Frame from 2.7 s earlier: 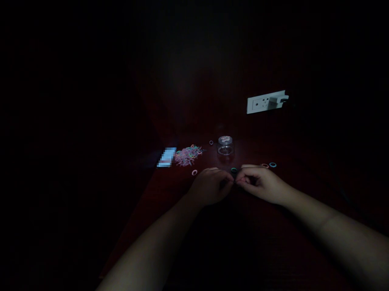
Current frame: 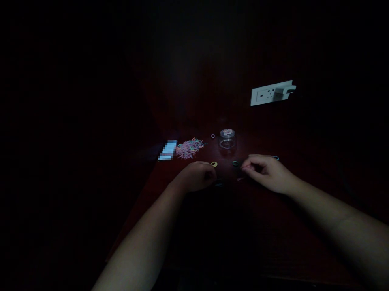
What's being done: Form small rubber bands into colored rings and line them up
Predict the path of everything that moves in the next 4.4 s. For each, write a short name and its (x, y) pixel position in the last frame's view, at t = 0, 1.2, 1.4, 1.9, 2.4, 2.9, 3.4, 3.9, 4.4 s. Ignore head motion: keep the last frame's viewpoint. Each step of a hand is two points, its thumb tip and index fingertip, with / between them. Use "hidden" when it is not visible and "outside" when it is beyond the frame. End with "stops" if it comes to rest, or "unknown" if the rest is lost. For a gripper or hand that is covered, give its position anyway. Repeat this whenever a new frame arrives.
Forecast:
left hand: (212, 179)/(215, 181) (215, 187)/(215, 185) (217, 187)/(216, 185) (215, 185)/(216, 186) (215, 184)/(216, 185) (216, 183)/(216, 183) (197, 164)/(194, 158) (185, 161)/(186, 160) (183, 159)/(184, 157)

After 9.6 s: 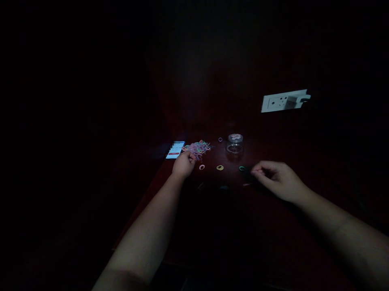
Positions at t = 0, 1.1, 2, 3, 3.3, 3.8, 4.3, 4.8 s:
small pale pink rubber band: hidden (216, 162) (243, 178) (243, 178) (240, 179) (240, 179) (240, 179) (242, 183)
left hand: (194, 160)/(194, 160) (214, 163)/(215, 163) (240, 181)/(242, 179) (237, 179)/(237, 179) (234, 179)/(234, 181) (234, 180)/(234, 181) (234, 179)/(232, 182) (237, 179)/(236, 181)
right hand: (253, 174)/(255, 179) (253, 173)/(255, 178) (245, 180)/(244, 180) (247, 179)/(248, 182) (252, 174)/(253, 177) (292, 143)/(290, 148) (304, 138)/(299, 147) (245, 184)/(244, 182)

